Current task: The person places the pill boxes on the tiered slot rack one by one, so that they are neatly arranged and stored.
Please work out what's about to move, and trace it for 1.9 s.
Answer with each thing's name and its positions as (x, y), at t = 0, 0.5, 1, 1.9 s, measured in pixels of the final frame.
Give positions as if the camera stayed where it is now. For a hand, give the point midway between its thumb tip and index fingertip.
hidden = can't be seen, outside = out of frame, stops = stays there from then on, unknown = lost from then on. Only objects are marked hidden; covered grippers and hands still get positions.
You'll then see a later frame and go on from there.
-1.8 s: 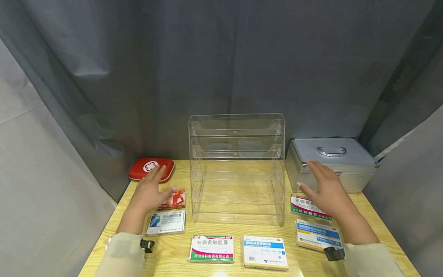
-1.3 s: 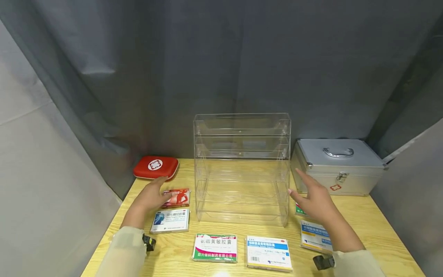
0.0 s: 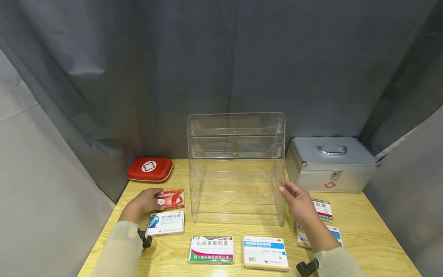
red and orange pill box: (170, 199) (167, 197) (161, 183) (197, 124)
left hand: (172, 197) (168, 195) (158, 181) (182, 131)

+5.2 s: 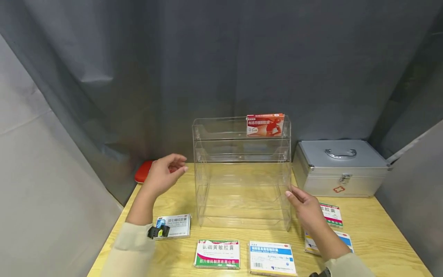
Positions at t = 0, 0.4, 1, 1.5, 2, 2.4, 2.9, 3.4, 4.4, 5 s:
white pill box with blue head picture: (174, 226) (174, 226) (172, 226) (171, 221) (168, 218) (168, 218) (163, 204) (160, 179) (214, 112) (220, 116)
left hand: (195, 165) (171, 201) (171, 223) (169, 222) (164, 214) (162, 213) (155, 200) (150, 178) (199, 113) (209, 111)

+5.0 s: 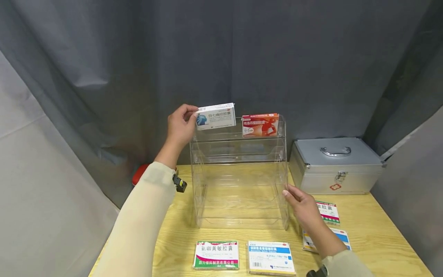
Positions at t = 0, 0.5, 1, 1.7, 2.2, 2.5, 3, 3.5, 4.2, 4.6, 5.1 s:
white pill box with blue head picture: (216, 117) (214, 125) stops
white, green and pink pill box: (327, 213) (327, 213) (327, 213) (327, 213) (327, 213) (327, 213) (327, 213) (316, 210) (318, 210) (323, 206) (315, 187)
left hand: (205, 113) (205, 118) (204, 121) (196, 167) (203, 186) stops
right hand: (289, 186) (289, 186) (289, 186) (289, 186) (289, 186) (288, 186) (305, 188) (334, 205) (332, 208) (345, 200) (340, 179)

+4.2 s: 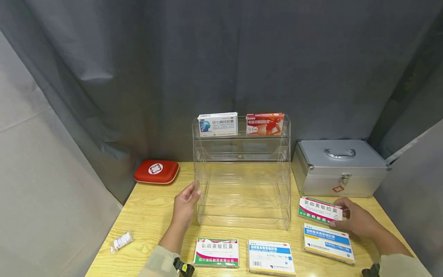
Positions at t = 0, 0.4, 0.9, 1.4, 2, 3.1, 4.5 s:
white, green and pink pill box: (321, 212) (326, 207) (320, 188) (297, 171) (261, 143) (221, 149) (216, 150)
right hand: (335, 210) (348, 202) (344, 181) (324, 160) (287, 134) (244, 141) (284, 182)

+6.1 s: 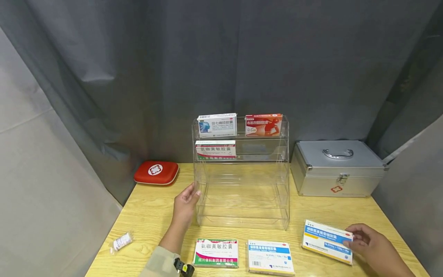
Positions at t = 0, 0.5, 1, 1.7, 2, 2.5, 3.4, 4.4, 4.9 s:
white pill box with blue and yellow stripes: (328, 242) (325, 222) (298, 160) (263, 135) (263, 142) (261, 147) stops
right hand: (345, 233) (346, 215) (323, 160) (286, 130) (284, 134) (281, 139) (287, 177) (288, 252) (288, 253)

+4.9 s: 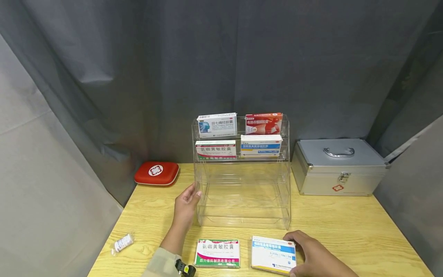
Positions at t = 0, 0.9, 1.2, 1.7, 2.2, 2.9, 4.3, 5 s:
white and blue pill box with barcode: (273, 255) (273, 241) (266, 215) (248, 163) (235, 163) (221, 170) (216, 171) (216, 171)
right hand: (290, 253) (292, 228) (286, 205) (270, 159) (254, 156) (240, 164) (249, 191) (244, 244)

